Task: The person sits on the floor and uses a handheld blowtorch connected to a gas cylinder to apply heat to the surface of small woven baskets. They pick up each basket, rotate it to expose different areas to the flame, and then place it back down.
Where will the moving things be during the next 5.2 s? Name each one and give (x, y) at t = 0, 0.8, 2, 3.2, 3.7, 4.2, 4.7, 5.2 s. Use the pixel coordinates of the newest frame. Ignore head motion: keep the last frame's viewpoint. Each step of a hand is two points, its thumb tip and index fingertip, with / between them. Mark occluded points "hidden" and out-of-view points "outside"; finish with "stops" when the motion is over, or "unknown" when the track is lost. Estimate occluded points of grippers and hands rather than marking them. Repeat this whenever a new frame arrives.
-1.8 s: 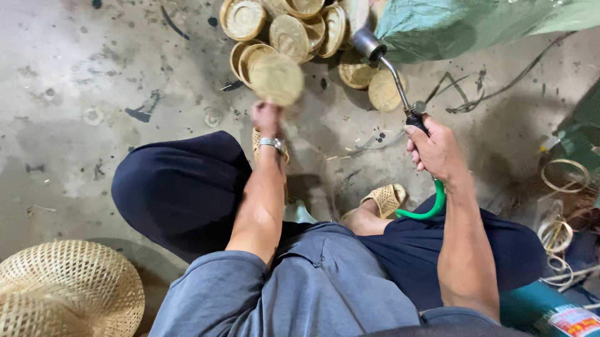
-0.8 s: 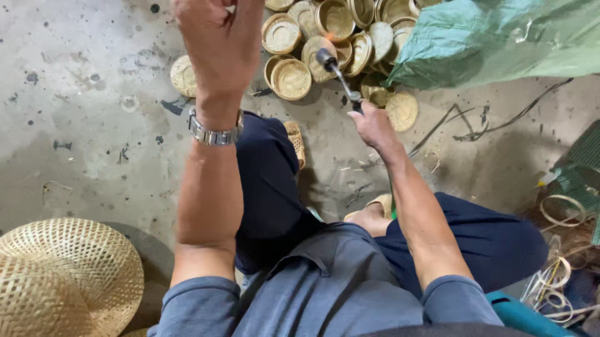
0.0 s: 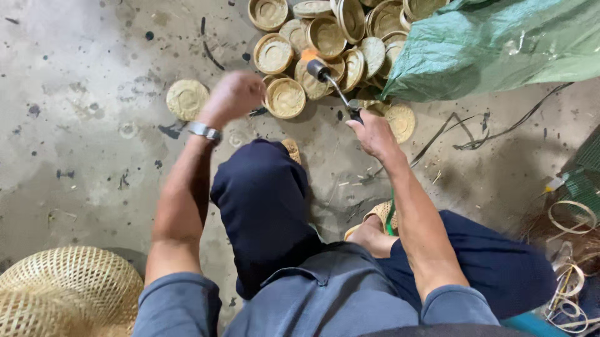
blowtorch with green hose: (341, 95) (382, 100) (321, 122) (323, 97) (313, 92) (311, 92) (319, 103) (344, 102)
small round woven basket: (285, 97) (295, 71) (165, 86) stops
left hand: (264, 87)/(262, 84) (299, 80)/(291, 76) (256, 142)/(253, 134) (241, 121)/(236, 113) (333, 137)/(331, 116) (332, 136)/(329, 117) (272, 131)/(265, 124) (208, 123)/(201, 100)
right hand: (350, 121)/(358, 120) (386, 139)/(384, 142) (334, 141)/(341, 142) (334, 135)/(338, 136) (330, 141)/(332, 136) (328, 140)/(328, 135) (329, 139)/(336, 137) (349, 142)/(355, 143)

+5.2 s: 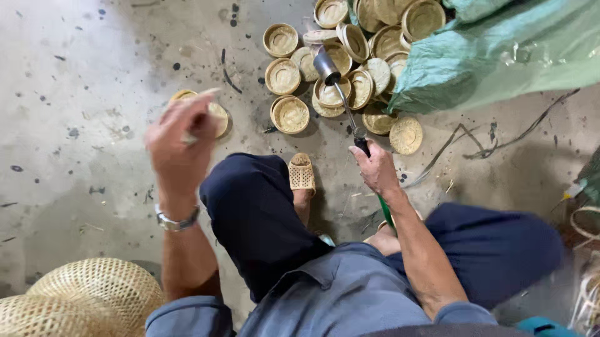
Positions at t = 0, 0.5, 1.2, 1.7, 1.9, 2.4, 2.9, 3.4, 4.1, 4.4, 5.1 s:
blowtorch with green hose: (348, 109) (342, 96) (336, 106) (334, 107) (333, 106) (327, 114) (305, 112) (325, 97) (322, 110) (322, 105) (335, 90)
small round woven basket: (291, 115) (291, 115) (291, 115) (291, 115) (291, 115) (291, 115) (291, 115) (291, 115) (291, 115) (291, 115) (299, 101)
left hand: (220, 117)/(216, 96) (374, 144)/(371, 121) (355, 144)/(354, 131) (358, 148)/(354, 128) (347, 154)/(338, 122) (257, 61)/(242, 37) (257, 53)/(241, 38) (265, 55)/(249, 38) (213, 87)/(207, 81) (263, 143)/(260, 144) (295, 130)/(298, 119)
right hand: (352, 146)/(358, 148) (346, 147)/(349, 140) (348, 156)/(349, 150) (345, 157)/(347, 150) (345, 153)/(349, 148) (338, 140)/(345, 142) (316, 126)/(325, 126) (334, 117)/(344, 120) (330, 126)/(339, 127) (334, 128)/(344, 129) (346, 114)/(351, 119)

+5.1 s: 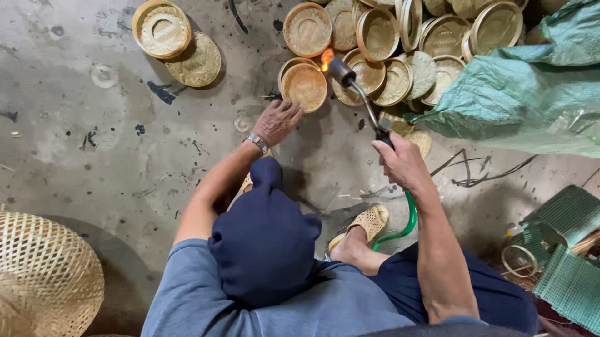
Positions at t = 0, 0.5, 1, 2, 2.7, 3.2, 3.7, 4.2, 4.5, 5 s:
blowtorch with green hose: (369, 109) (353, 111) (332, 112) (347, 105) (337, 93) (383, 116) (312, 108) (299, 105) (337, 111) (328, 119)
small round woven basket: (305, 87) (289, 81) (285, 80) (274, 83) (142, 75) stops
small round woven basket: (287, 70) (287, 70) (287, 70) (287, 70) (287, 70) (304, 92) (277, 84) (277, 84) (277, 84) (291, 80)
left hand: (292, 123)/(299, 112) (278, 86)/(281, 84) (246, 84)/(264, 85) (260, 85)/(264, 79) (254, 106)/(253, 106) (304, 116)/(310, 109) (255, 106)/(254, 97) (245, 115)/(243, 107) (254, 98)/(256, 95) (272, 97)/(272, 92)
right hand: (375, 144)/(377, 149) (370, 150)/(371, 159) (343, 145)/(348, 150) (358, 133)/(362, 137) (350, 124)/(358, 123) (393, 155)/(395, 167) (329, 141)/(334, 144) (317, 132)/(325, 131) (346, 147)/(351, 148) (346, 148)/(347, 152)

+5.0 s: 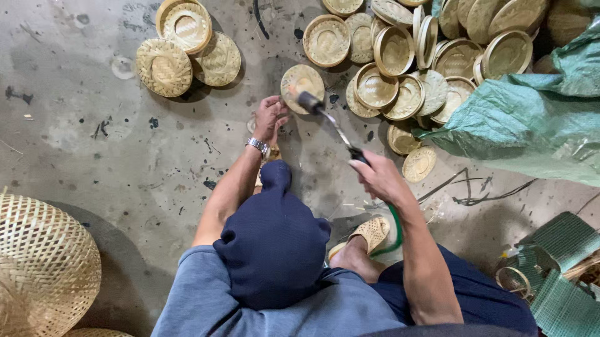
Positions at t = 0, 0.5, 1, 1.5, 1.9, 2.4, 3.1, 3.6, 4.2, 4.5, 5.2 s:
blowtorch with green hose: (338, 131) (385, 126) (349, 69) (373, 69) (400, 95) (353, 115) (339, 93) (366, 113) (376, 99) (417, 98) (417, 113)
small round woven basket: (302, 89) (228, 42) outside stops
small round woven basket: (327, 40) (327, 40) (327, 40) (327, 40) (329, 44) (301, 77) (292, 81) (290, 70) (265, 50) (152, 14) (166, 12)
left hand: (280, 103)/(280, 98) (235, 83)/(223, 74) (298, 124)/(297, 114) (292, 115)/(294, 107) (316, 84)/(324, 71) (279, 85)/(282, 79) (269, 88)/(273, 84) (266, 84)/(269, 79) (242, 72)/(242, 71) (214, 94)/(208, 86) (304, 94)/(307, 82)
right hand: (354, 161)/(354, 164) (391, 166)/(391, 174) (353, 98)/(359, 104) (376, 103)/(382, 101) (403, 137)/(400, 143) (371, 150)/(370, 158) (359, 120)/(361, 131) (380, 143)/(381, 155) (389, 135)/(389, 147) (414, 132)/(413, 143) (420, 139)/(426, 140)

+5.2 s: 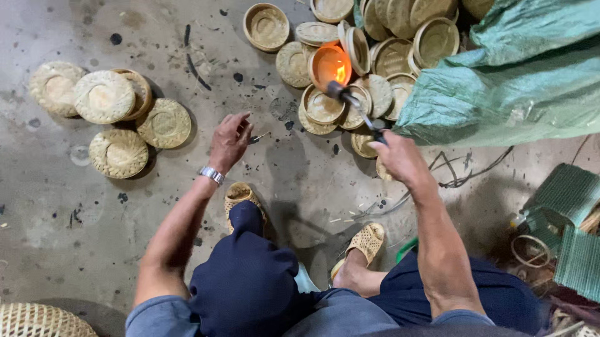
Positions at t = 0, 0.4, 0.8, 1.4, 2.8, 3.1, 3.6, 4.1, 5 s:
blowtorch with green hose: (363, 114) (367, 109) (355, 122) (328, 130) (321, 118) (306, 122) (346, 115) (328, 99) (341, 130)
small round woven basket: (330, 67) (326, 71) (285, 98) (273, 90) (233, 96) (237, 99) (139, 75) stops
small round woven basket: (322, 104) (322, 104) (322, 104) (322, 104) (322, 104) (322, 104) (322, 104) (322, 104) (282, 102)
left hand: (252, 126)/(251, 115) (302, 105)/(313, 98) (278, 123)/(283, 116) (257, 145)/(258, 140) (222, 112)/(224, 105) (226, 114)/(229, 108) (188, 143)/(183, 137) (254, 145)/(252, 137) (277, 118)/(277, 117)
right hand: (372, 139)/(380, 137) (378, 143)/(380, 149) (370, 155)/(369, 162) (341, 156)/(346, 155) (342, 148)/(349, 159) (338, 150)/(346, 161) (359, 144)/(367, 143) (341, 128)/(346, 120) (366, 162)/(367, 172)

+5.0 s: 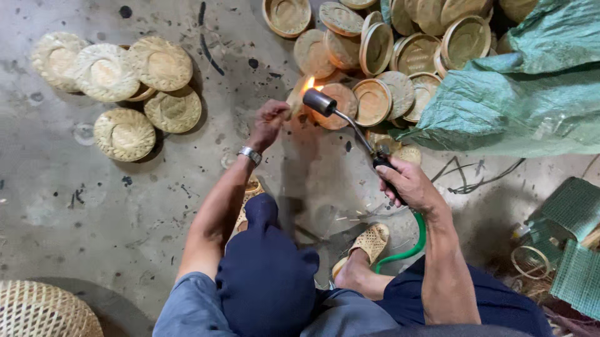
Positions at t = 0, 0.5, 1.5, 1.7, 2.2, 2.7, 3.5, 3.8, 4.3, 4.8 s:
blowtorch with green hose: (357, 131) (329, 134) (357, 123) (354, 139) (377, 115) (390, 112) (314, 126) (303, 107) (322, 128) (309, 139)
small round woven basket: (298, 97) (257, 93) (113, 48) stops
small round woven basket: (336, 107) (336, 107) (336, 107) (336, 107) (336, 107) (311, 92) (260, 85) (262, 94) (266, 94) (247, 85)
left hand: (289, 112)/(289, 111) (248, 104)/(250, 99) (219, 138)/(215, 131) (254, 147)/(252, 137) (311, 138)/(316, 112) (311, 106)/(313, 96) (237, 127)/(230, 115) (263, 129)/(266, 116) (252, 105)/(255, 99) (227, 103)/(230, 95)
right hand: (381, 167)/(381, 178) (358, 166)/(362, 179) (372, 155)/(376, 160) (371, 165)/(378, 170) (388, 155)/(390, 161) (394, 164)/(391, 166) (326, 152)/(332, 151) (319, 139)/(321, 138) (351, 159)/(355, 171) (340, 166)/(346, 179)

